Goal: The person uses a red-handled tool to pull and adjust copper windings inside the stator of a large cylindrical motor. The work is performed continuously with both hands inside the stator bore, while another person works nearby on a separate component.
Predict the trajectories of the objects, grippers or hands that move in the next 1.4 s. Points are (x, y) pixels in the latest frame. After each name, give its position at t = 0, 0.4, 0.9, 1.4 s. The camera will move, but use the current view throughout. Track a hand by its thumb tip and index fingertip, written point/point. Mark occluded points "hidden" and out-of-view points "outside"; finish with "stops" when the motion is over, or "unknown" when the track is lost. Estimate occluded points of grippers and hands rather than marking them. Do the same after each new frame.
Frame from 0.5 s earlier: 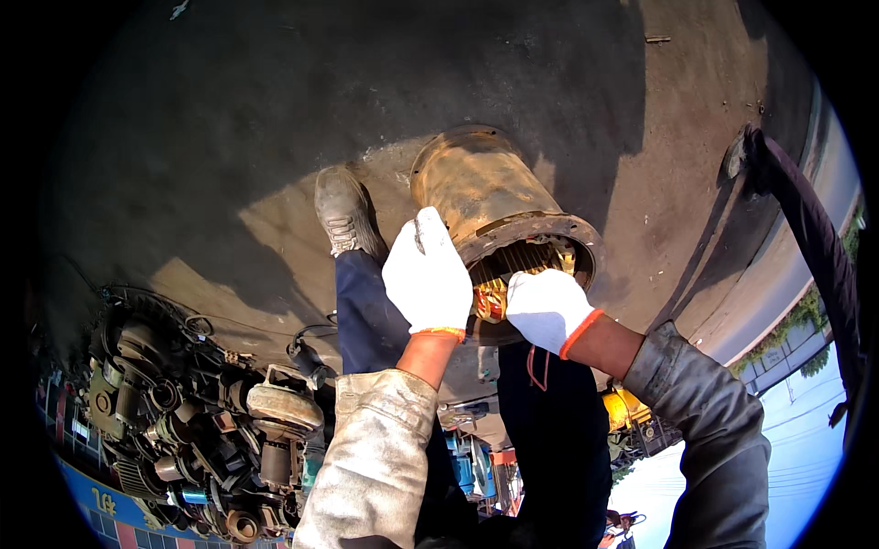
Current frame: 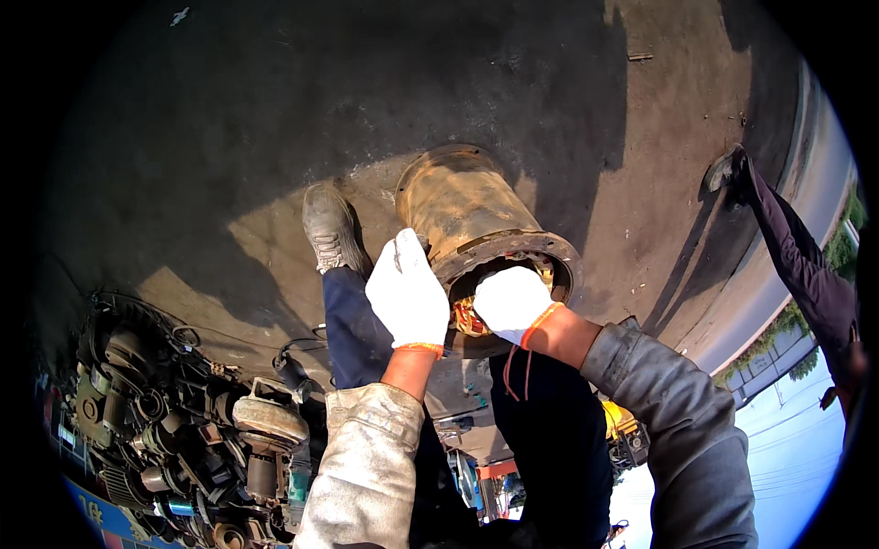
red-orange motor lead wires: (518, 368) (510, 382) (499, 377) (491, 357)
left hand: (403, 236)/(411, 239) (394, 236)/(402, 246) (391, 230)/(400, 243) (387, 227)/(390, 245)
right hand: (486, 308)/(483, 303) (485, 298)/(470, 295) (491, 315)/(491, 309) (558, 329)/(563, 317)

